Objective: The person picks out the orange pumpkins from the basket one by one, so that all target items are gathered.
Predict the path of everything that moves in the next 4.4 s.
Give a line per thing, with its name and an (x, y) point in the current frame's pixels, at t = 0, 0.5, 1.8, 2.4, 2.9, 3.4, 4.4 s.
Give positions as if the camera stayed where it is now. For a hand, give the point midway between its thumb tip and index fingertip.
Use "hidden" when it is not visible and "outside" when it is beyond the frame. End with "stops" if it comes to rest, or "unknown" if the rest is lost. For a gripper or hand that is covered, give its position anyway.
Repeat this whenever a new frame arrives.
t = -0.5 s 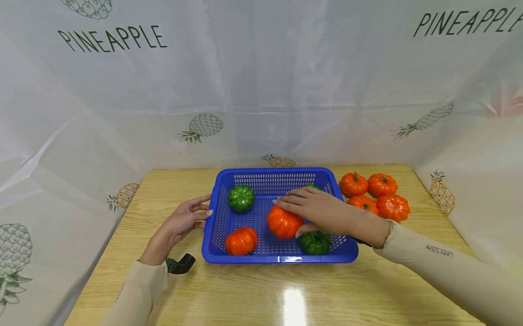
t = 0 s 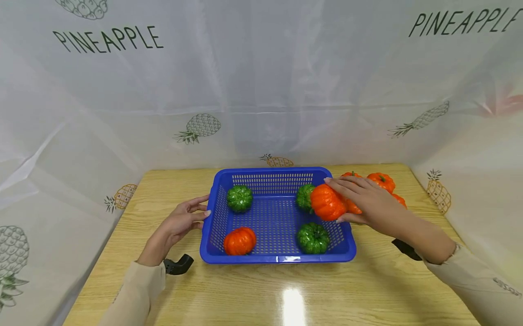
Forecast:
orange toy pumpkin: (328, 202) (372, 206) (366, 235) (366, 235) (368, 243) stops
right hand: (333, 203) (381, 208) (370, 237) (369, 236) (364, 213) (308, 217) (254, 236)

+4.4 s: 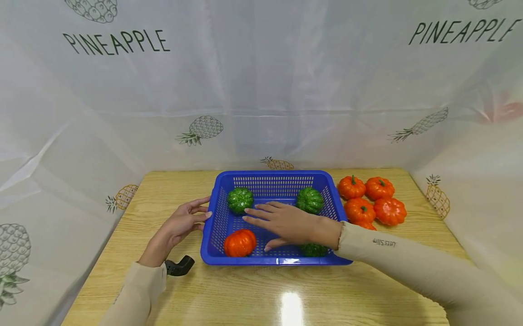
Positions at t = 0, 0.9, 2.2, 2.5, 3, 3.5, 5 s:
orange toy pumpkin: (240, 244) (240, 244) (304, 213) (326, 212) (365, 211) (394, 217) (398, 239)
right hand: (255, 237) (239, 243) (308, 214) (334, 215) (377, 215) (407, 224) (407, 245)

